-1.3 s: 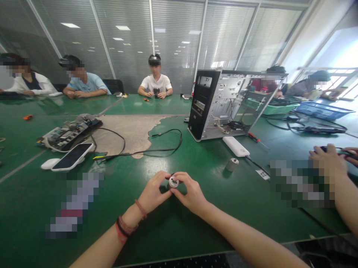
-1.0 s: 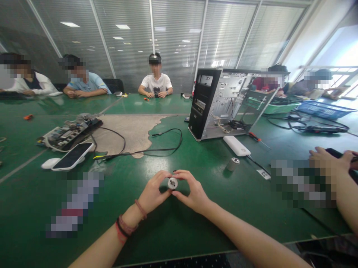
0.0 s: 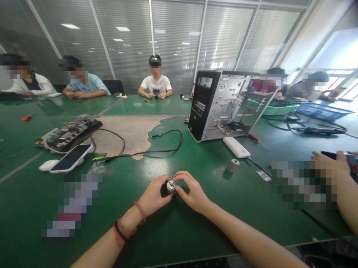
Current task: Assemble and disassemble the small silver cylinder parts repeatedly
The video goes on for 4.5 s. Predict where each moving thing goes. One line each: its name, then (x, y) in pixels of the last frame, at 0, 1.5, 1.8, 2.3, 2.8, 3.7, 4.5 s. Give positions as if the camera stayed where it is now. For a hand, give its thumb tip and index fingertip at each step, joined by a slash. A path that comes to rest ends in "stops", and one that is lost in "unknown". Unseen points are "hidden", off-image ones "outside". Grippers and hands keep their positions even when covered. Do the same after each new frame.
small silver cylinder: (171, 187) (171, 188) (172, 189) (172, 187) (229, 171) (239, 178) (239, 178)
tiny metal nut: hidden (180, 195) (181, 196) (181, 196) (181, 196) (181, 196) (248, 163)
left hand: (170, 194)/(173, 185) (172, 195)/(173, 186) (164, 194)/(169, 188) (160, 187)/(166, 185) stops
right hand: (178, 188)/(174, 182) (181, 193)/(180, 195) (180, 189)/(177, 182) (172, 194)/(170, 182) (226, 174)/(229, 168) (208, 184)/(206, 179) (248, 166)/(246, 163)

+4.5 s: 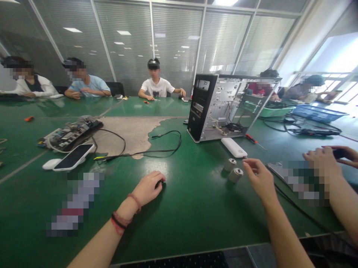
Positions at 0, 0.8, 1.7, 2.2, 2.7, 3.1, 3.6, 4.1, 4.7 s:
small silver cylinder: (230, 165) (230, 165) (226, 161) (171, 179) (172, 183) (173, 182) (173, 182) (173, 181) (172, 185)
tiny metal nut: (244, 162) (237, 170) hidden hidden hidden hidden hidden hidden hidden
left hand: (160, 183)/(165, 183) (160, 184)/(165, 185) (159, 185)/(164, 186) (167, 188)/(167, 179) (170, 192)/(173, 182) (170, 188)/(173, 179) (170, 188)/(172, 179) (175, 190)/(173, 181) (175, 187)/(170, 183)
right hand: (243, 164)/(242, 162) (240, 171)/(239, 171) (225, 162)/(228, 160) (175, 185)/(171, 175) (172, 192)/(171, 179) (174, 190)/(174, 175) (173, 190)/(173, 177) (175, 188)/(174, 174) (176, 184)/(172, 174)

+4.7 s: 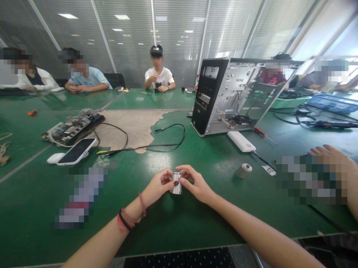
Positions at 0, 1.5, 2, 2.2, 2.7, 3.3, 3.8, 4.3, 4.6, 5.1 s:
small silver cylinder: (177, 183) (184, 176) (179, 179) (178, 179) (177, 179) stops
left hand: (179, 184)/(174, 179) (174, 177)/(173, 177) (176, 179)/(174, 176) (179, 186)/(177, 177) (177, 188)/(179, 177) (175, 187)/(180, 178) stops
right hand: (180, 180)/(177, 170) (185, 169)/(181, 172) (181, 179)/(182, 167) (181, 184)/(178, 172) (179, 188)/(177, 170) (180, 188)/(177, 173) (179, 181)/(175, 179) (179, 181)/(176, 179) (180, 179)/(177, 178) (184, 184)/(181, 185)

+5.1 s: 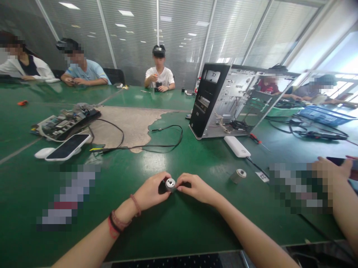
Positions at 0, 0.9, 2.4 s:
small silver cylinder: (171, 185) (169, 186) (209, 153)
left hand: (168, 192)/(172, 182) (161, 189)/(166, 184) (161, 182)/(165, 183)
right hand: (179, 187)/(176, 188) (173, 194)/(170, 180) (206, 157)/(210, 152)

